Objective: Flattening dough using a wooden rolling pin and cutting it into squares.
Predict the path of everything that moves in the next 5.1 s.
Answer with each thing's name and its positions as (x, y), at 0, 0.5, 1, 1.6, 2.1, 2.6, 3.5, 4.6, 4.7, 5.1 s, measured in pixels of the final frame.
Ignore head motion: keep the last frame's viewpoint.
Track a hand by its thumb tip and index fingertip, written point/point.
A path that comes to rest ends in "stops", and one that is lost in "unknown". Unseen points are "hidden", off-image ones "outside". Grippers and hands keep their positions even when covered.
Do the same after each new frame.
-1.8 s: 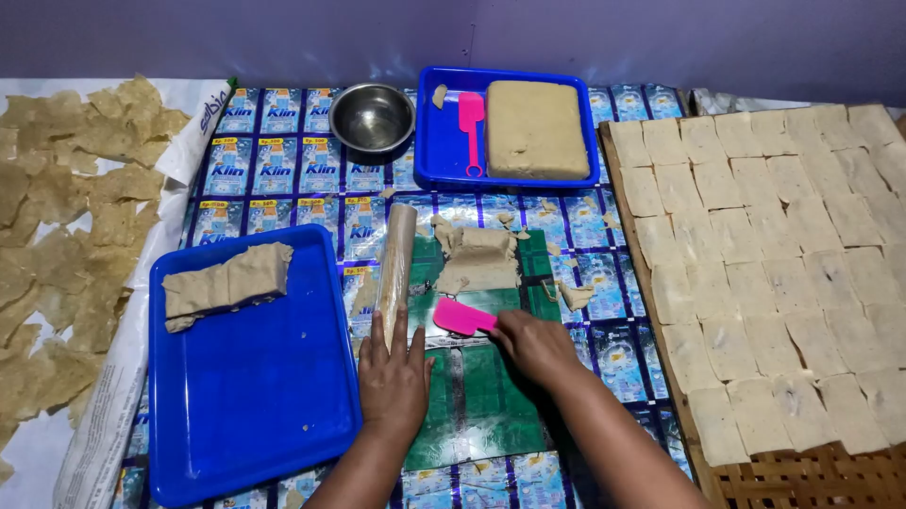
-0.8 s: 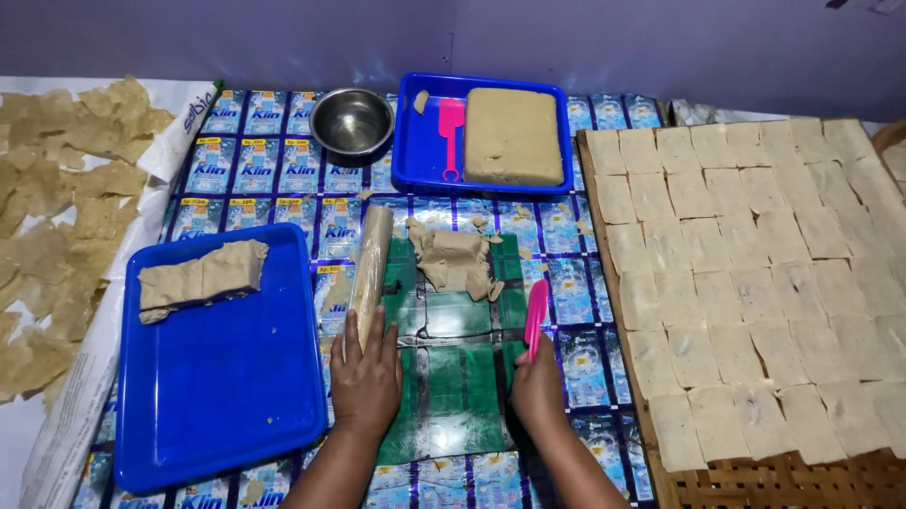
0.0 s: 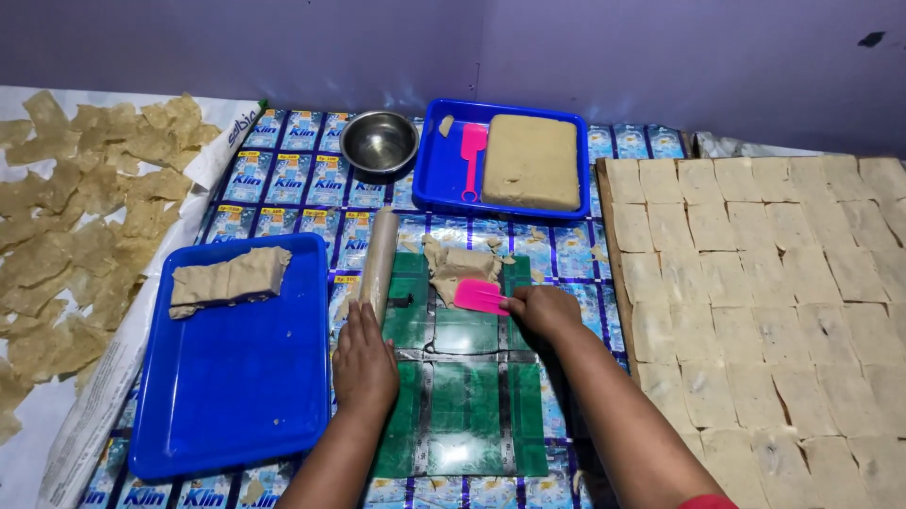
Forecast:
wooden rolling pin: (375, 284) (412, 292) (464, 267) (462, 277) (463, 288) (466, 296) (457, 327) (461, 291) (461, 290) (456, 319)
pink plastic spatula: (507, 304) (591, 343) hidden hidden hidden hidden (583, 345) stops
left hand: (388, 345)/(365, 307) (397, 350)/(374, 314) (439, 290)/(438, 255) (426, 238)/(416, 260) (425, 250)/(418, 272) (430, 241)/(417, 237) (418, 304)/(412, 280) (425, 239)/(415, 219) (424, 235)/(412, 215) (415, 296)/(410, 272)
right hand: (506, 300)/(516, 314) (593, 353)/(606, 340) (499, 244)/(520, 250) (504, 253)/(512, 263) (510, 270)/(513, 279) (508, 245)/(520, 218) (496, 302)/(507, 276) (496, 243)/(502, 220) (495, 238)/(503, 215) (493, 295)/(492, 268)

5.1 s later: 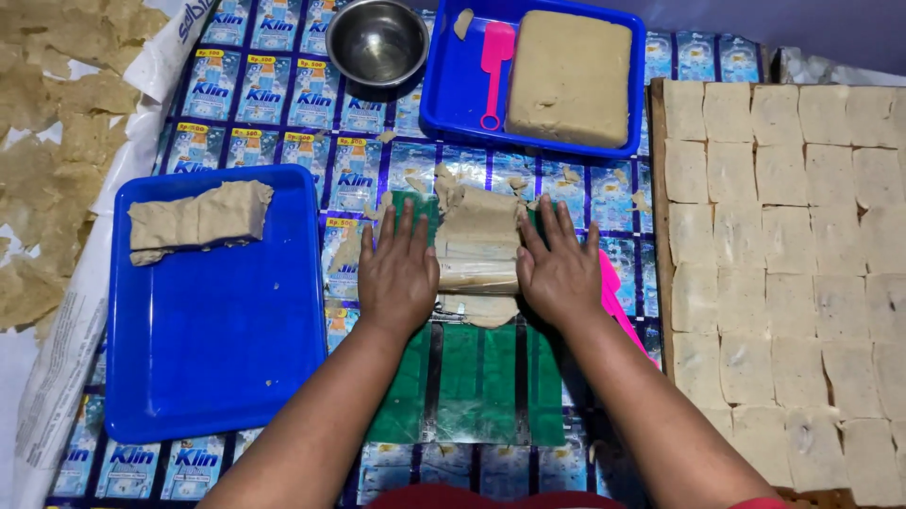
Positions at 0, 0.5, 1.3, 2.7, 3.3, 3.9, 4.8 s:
wooden rolling pin: (477, 277) (495, 301) (476, 324) (468, 288) (486, 300) (381, 233) (375, 233)
pink plastic spatula: (616, 307) (616, 307) (616, 307) (616, 307) (608, 289) (632, 296) (581, 258)
left hand: (430, 250)/(424, 219) (477, 246)/(482, 224) (448, 291)/(440, 265) (425, 264)/(416, 227) (438, 333)/(422, 296) (396, 311)/(388, 278) (390, 306)/(383, 278)
right hand: (521, 250)/(521, 217) (519, 357)/(542, 311) (523, 363)/(507, 314) (503, 275)/(531, 231) (586, 277)/(612, 261) (585, 282)/(584, 276) (529, 251)/(521, 251)

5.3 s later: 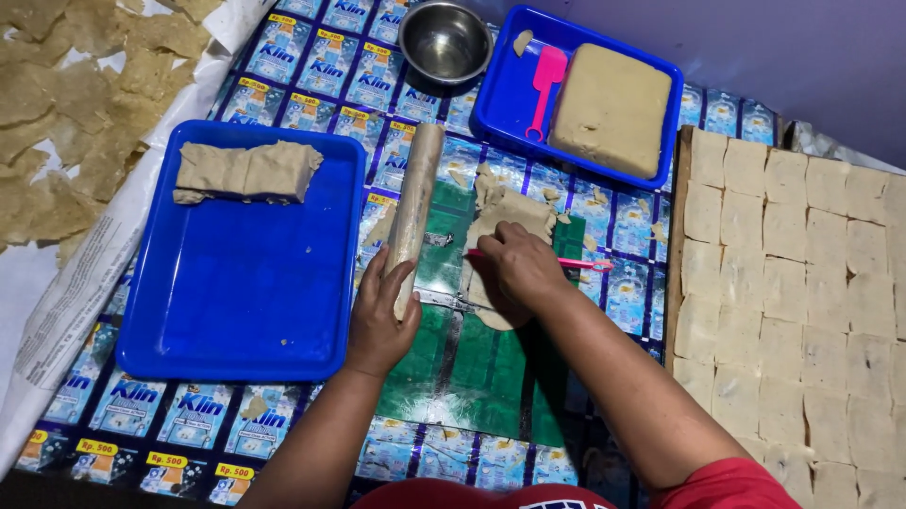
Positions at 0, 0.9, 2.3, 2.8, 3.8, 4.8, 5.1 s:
pink plastic spatula: (538, 259) (603, 326) (538, 388) (543, 332) (460, 364) (602, 391) (548, 376)
right hand: (486, 258)/(483, 252) (559, 313)/(549, 313) (539, 335)/(548, 332) (546, 276)/(555, 286) (473, 314)/(483, 311) (572, 352)/(569, 327) (543, 344)/(549, 353)

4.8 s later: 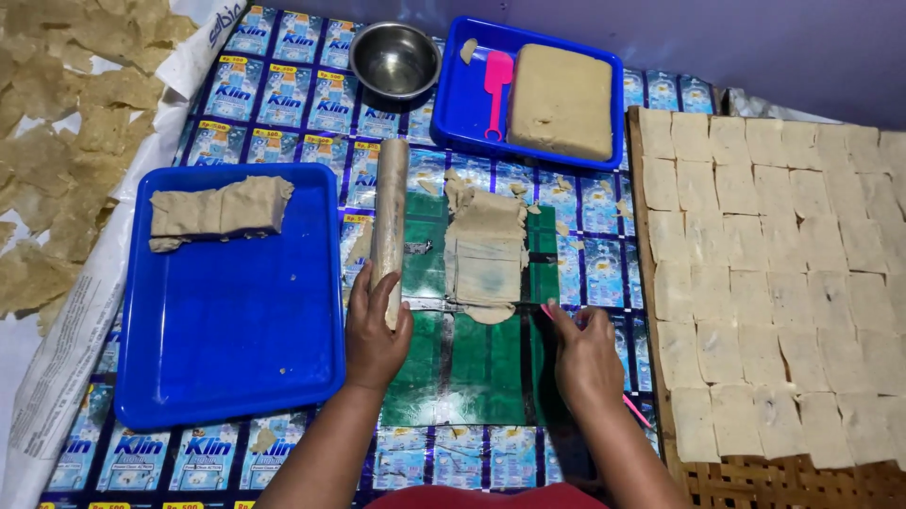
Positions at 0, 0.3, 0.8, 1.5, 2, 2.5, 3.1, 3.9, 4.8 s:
pink plastic spatula: (593, 363) (540, 360) (531, 371) (485, 366) (543, 308) (535, 329) (525, 329) (535, 332) (535, 319)
thin dough square: (487, 277) (487, 277) (487, 277) (487, 277) (487, 277) (487, 277) (489, 281) (469, 279) (687, 442)
curved dough trimming: (488, 314) (488, 314) (488, 314) (452, 322) (414, 332) stops
left hand: (404, 305)/(399, 276) (404, 305)/(400, 276) (402, 309)/(398, 276) (404, 309)/(399, 276) (405, 306)/(402, 277) (405, 317)/(427, 298) (477, 280)/(486, 275) (464, 275)/(461, 260) (657, 409)/(662, 411)
right hand: (560, 332)/(553, 309) (531, 330)/(539, 339) (526, 354)/(526, 362) (483, 352)/(484, 355) (546, 316)/(546, 312) (534, 324)/(534, 326) (523, 323)/(526, 319) (539, 355)/(545, 339) (745, 444)/(680, 421)

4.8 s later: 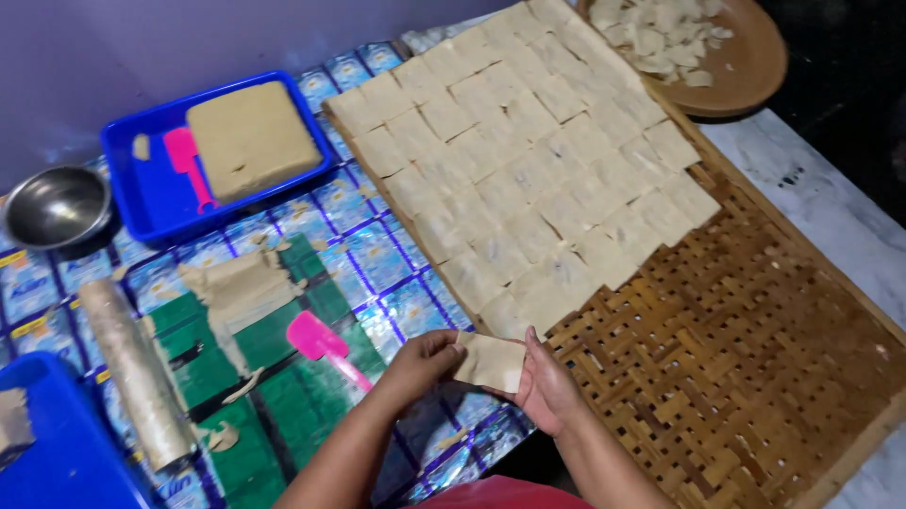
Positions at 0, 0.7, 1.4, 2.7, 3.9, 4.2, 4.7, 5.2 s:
wooden rolling pin: (136, 375) (136, 375) (136, 375) (136, 375) (136, 375) (136, 375) (127, 365) (224, 349)
pink plastic spatula: (338, 359) (338, 359) (338, 359) (338, 359) (338, 359) (338, 359) (399, 304) (433, 330)
thin dough square: (490, 362) (714, 173) (714, 171) (705, 163) (718, 182) (718, 182) hidden hidden
left hand: (458, 352)/(468, 348) (591, 361)/(593, 364) (587, 370)/(587, 371) (591, 358)/(599, 357) (541, 379)/(540, 392) (381, 380)/(381, 397) (192, 399)/(128, 378) (206, 403)/(190, 344)
right hand: (533, 330)/(490, 344) (767, 159)/(727, 165) (763, 155)/(734, 167) (734, 148)/(721, 150) (641, 237)/(639, 239) (426, 360)/(438, 364) (399, 326)/(404, 318) (242, 290)/(235, 255)

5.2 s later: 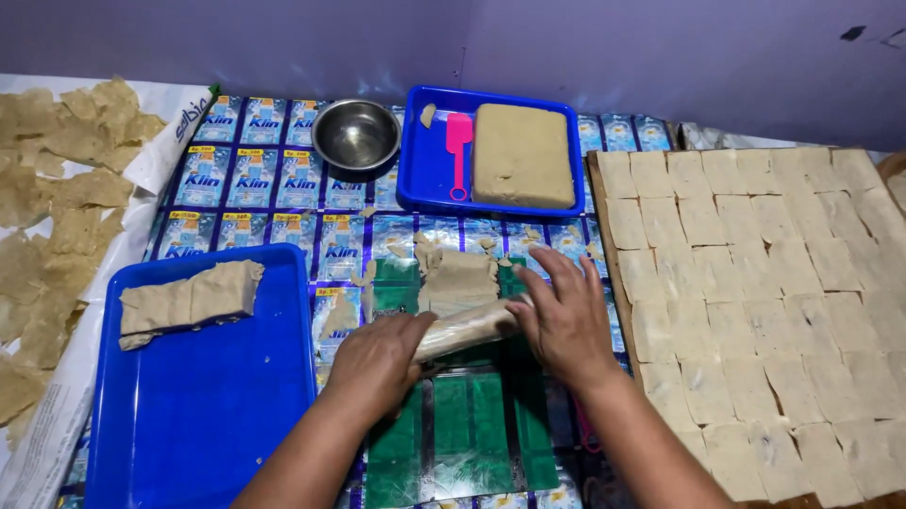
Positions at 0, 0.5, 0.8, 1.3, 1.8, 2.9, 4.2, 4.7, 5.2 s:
wooden rolling pin: (450, 335) (453, 253) (451, 252) (451, 262) (450, 277) (442, 307) (446, 342) (451, 372) (454, 324)
flattened lump of dough: (459, 277) (455, 282) (452, 286) (451, 261) (451, 269) (444, 285) (444, 301) (450, 311) (452, 294)
left hand: (410, 371)/(428, 314) (421, 231)/(401, 241) (406, 222)/(394, 236) (403, 234)/(394, 247) (405, 249)/(395, 264) (382, 278)/(384, 245) (381, 312)/(380, 271) (399, 362)/(389, 329) (403, 296)/(392, 268)
right hand: (509, 300)/(520, 267) (493, 224)/(508, 233) (496, 225)/(509, 235) (498, 234)/(507, 247) (497, 250)/(507, 266) (488, 271)/(489, 234) (493, 299)/(495, 269) (499, 355)/(514, 316) (497, 278)/(501, 251)

